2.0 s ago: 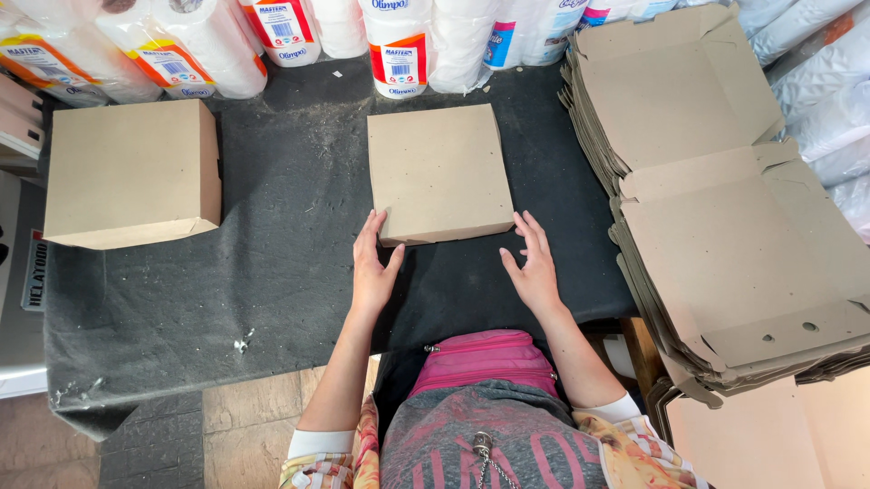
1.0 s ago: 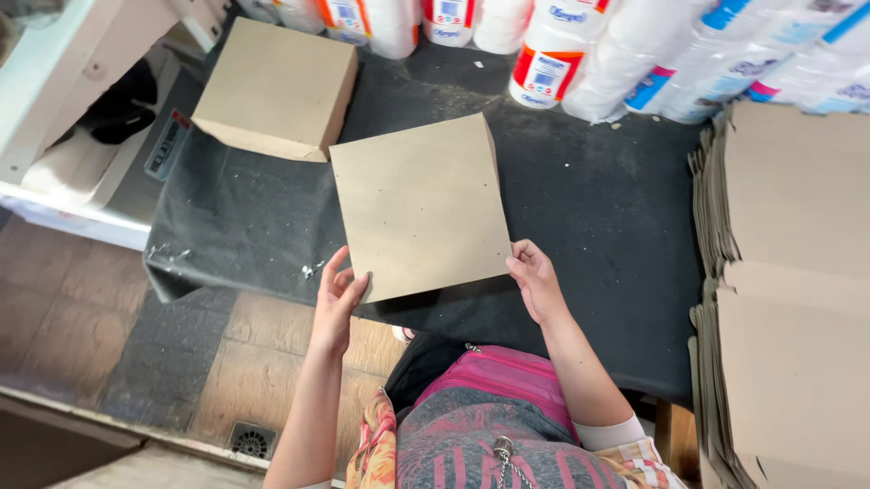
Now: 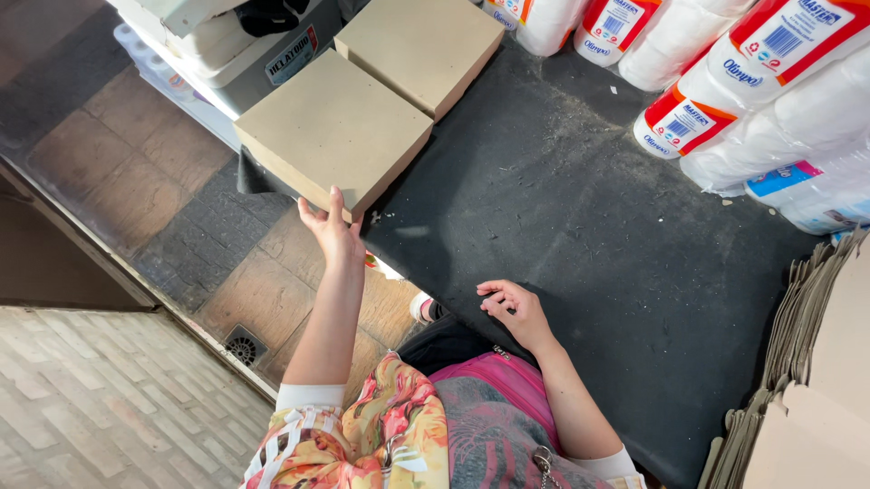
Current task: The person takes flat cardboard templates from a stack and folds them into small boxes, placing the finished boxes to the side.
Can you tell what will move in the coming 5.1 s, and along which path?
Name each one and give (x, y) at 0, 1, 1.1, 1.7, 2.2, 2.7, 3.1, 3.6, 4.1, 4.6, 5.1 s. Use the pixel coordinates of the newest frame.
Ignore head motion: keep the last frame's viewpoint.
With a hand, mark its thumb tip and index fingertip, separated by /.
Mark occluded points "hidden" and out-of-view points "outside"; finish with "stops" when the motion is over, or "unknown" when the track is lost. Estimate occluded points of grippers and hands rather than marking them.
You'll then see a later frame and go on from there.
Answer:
closed brown cardboard box: (334, 132) (371, 133) stops
foldable brown cardboard box template: (836, 401) (836, 401) (836, 401) (836, 401) (836, 401) (836, 401) outside outside outside outside (762, 232)
left hand: (334, 187)/(295, 203) (360, 219)/(322, 201) (368, 221)/(329, 206) (591, 267)/(594, 231) (677, 414)/(702, 399) (666, 408)/(691, 396) (668, 410)/(697, 396) (794, 374)/(802, 338) outside outside (781, 100)/(810, 89)
right hand: (483, 302)/(480, 288) (488, 299)/(485, 301) (491, 303)/(485, 298) (658, 438)/(652, 425) outside outside outside outside outside (739, 468)/(771, 456) (719, 382)/(731, 374)

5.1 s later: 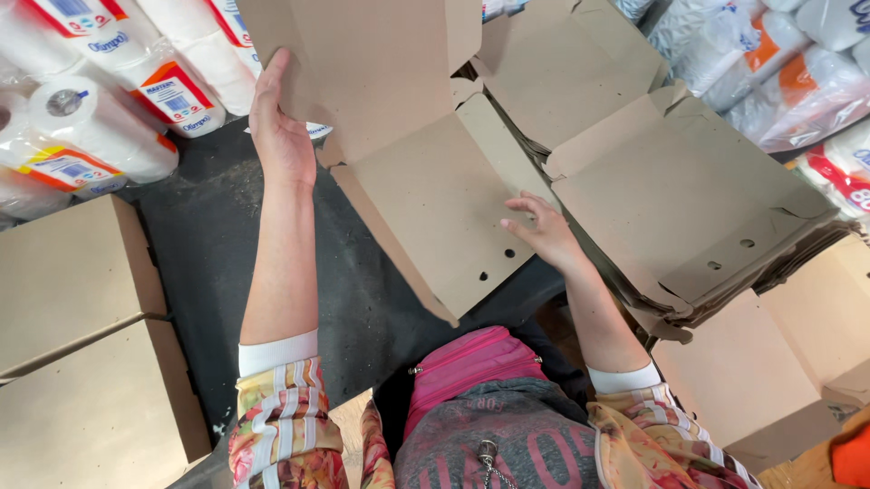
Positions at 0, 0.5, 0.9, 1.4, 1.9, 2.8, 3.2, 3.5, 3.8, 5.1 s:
foldable brown cardboard box template: (394, 136) (361, 160) (355, 165) stops
left hand: (273, 80)/(282, 50) (285, 162)/(262, 145) (413, 312)/(411, 315) (408, 296)/(400, 284) (406, 289)/(398, 276) (405, 291)/(398, 277) (408, 297)/(401, 282) (342, 314)/(328, 303) (324, 316)/(317, 318) (359, 298)/(348, 297)
right hand: (504, 222)/(505, 206) (487, 235)/(483, 221) (488, 245)/(480, 232) (496, 257)/(479, 244) (474, 245)/(476, 243) (452, 254)/(452, 252) (417, 281)/(409, 266) (373, 306)/(372, 287) (375, 287)/(379, 285) (378, 290)/(381, 286)

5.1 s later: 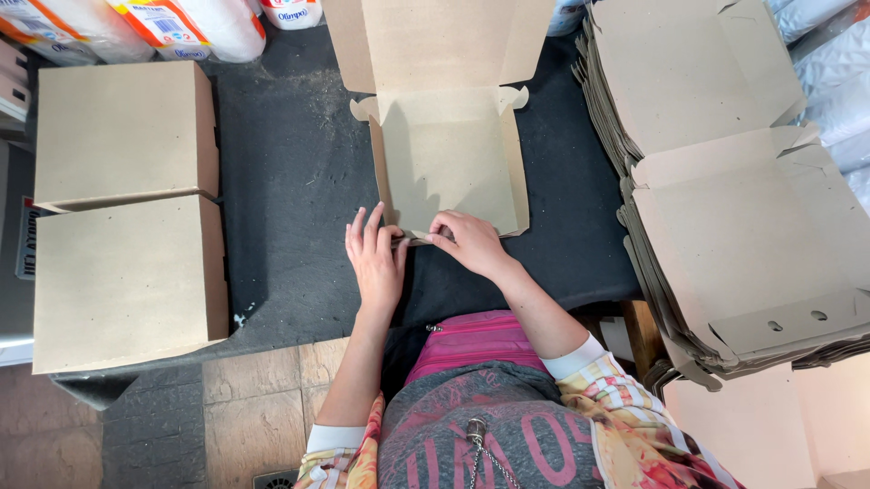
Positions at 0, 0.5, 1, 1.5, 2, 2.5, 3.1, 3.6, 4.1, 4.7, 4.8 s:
foldable brown cardboard box template: (438, 106) (447, 113) (441, 146) (489, 140) (494, 143) (490, 141) (482, 145) (485, 141) (391, 159) (383, 152) (382, 151)
left hand: (408, 241)/(399, 236) (429, 257)/(432, 249) (410, 278)/(393, 264) (407, 234)/(408, 233) (422, 229)/(413, 216) (419, 231)/(415, 216) (413, 233)/(415, 216) (413, 233)/(418, 219) (307, 231)/(315, 226) (434, 228)/(440, 212) (434, 219)/(439, 206)
right hand: (431, 239)/(434, 236) (537, 171)/(542, 155) (540, 137)/(534, 145) (592, 189)/(573, 197) (509, 225)/(513, 228) (491, 203)/(499, 208) (474, 205)/(489, 206) (483, 211)/(495, 203) (537, 222)/(585, 183) (556, 219)/(569, 206) (553, 215)/(568, 201)

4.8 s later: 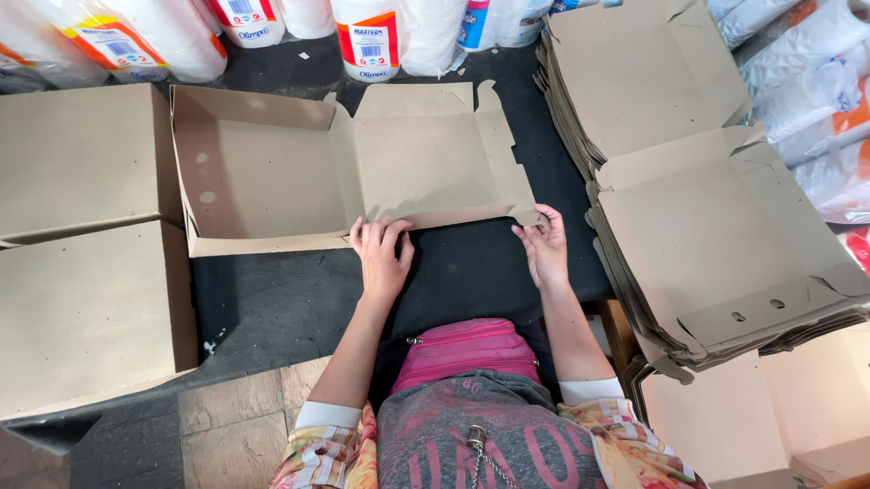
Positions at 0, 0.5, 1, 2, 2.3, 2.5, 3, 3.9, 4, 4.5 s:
foldable brown cardboard box template: (349, 168) (350, 170) (350, 170) (366, 193) (388, 199) (389, 198) (388, 193) (375, 145) (363, 160) (364, 178)
left hand: (405, 234)/(409, 221) (406, 235)/(409, 227) (405, 235)/(409, 229) (448, 259)/(449, 243) (398, 119)/(393, 110) (414, 88)/(410, 86) (393, 80)/(395, 75) (234, 214)/(253, 162) (238, 241)/(248, 195) (311, 261)/(264, 244)
right hand: (523, 223)/(537, 208) (509, 212)/(514, 212) (504, 213)/(510, 212) (503, 213)/(504, 218) (515, 222)/(518, 207) (517, 230)/(531, 197) (525, 211)/(529, 175) (441, 249)/(439, 237) (452, 244)/(452, 237) (479, 245)/(478, 235)

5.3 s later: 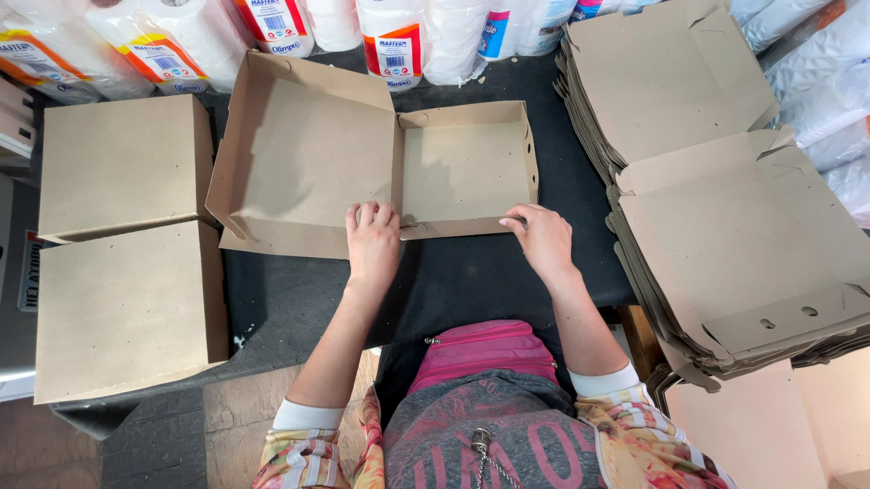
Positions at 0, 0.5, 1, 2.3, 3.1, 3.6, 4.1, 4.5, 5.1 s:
foldable brown cardboard box template: (398, 174) (396, 174) (402, 174) (444, 173) (444, 173) (443, 173) (445, 172) (409, 177) (453, 165)
left hand: (397, 237)/(392, 228) (398, 237)/(392, 236) (404, 235)/(399, 234) (325, 274)/(321, 267) (333, 272)/(327, 271) (333, 268)/(328, 268) (302, 252)/(302, 246) (268, 138)/(228, 124) (372, 206)/(388, 145)
right hand: (505, 219)/(504, 222) (510, 223)/(507, 224) (501, 215)/(499, 225) (443, 233)/(434, 232) (441, 229)/(434, 228) (438, 231)/(432, 231) (439, 231)/(431, 231) (512, 213)/(506, 193) (529, 226)/(521, 206)

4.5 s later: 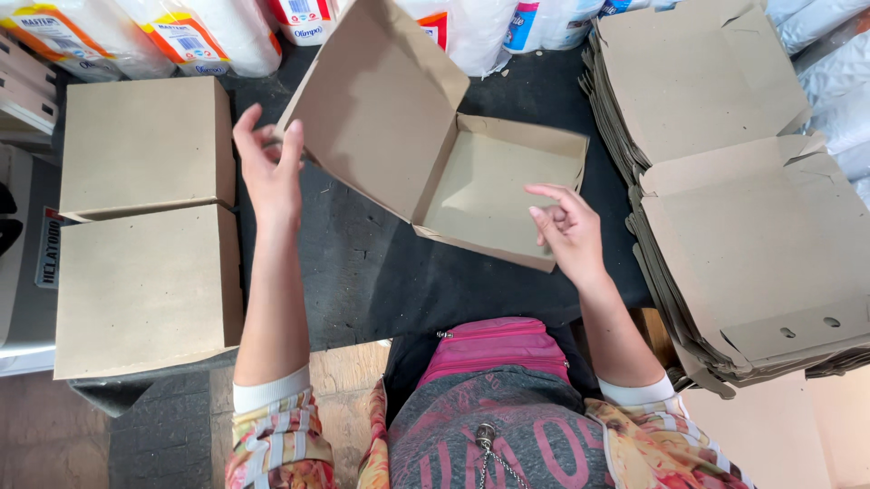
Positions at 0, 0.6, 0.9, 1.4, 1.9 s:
foldable brown cardboard box template: (435, 170) (478, 159) (467, 163) (462, 161) (458, 167)
left hand: (296, 124)/(256, 109) (397, 197)/(417, 136) (398, 248)/(405, 195) (395, 216)/(377, 186) (408, 224)/(395, 196)
right hand: (537, 211)/(532, 190) (549, 224)/(542, 204) (548, 220)/(541, 197) (544, 191)/(540, 174) (519, 207)/(538, 176)

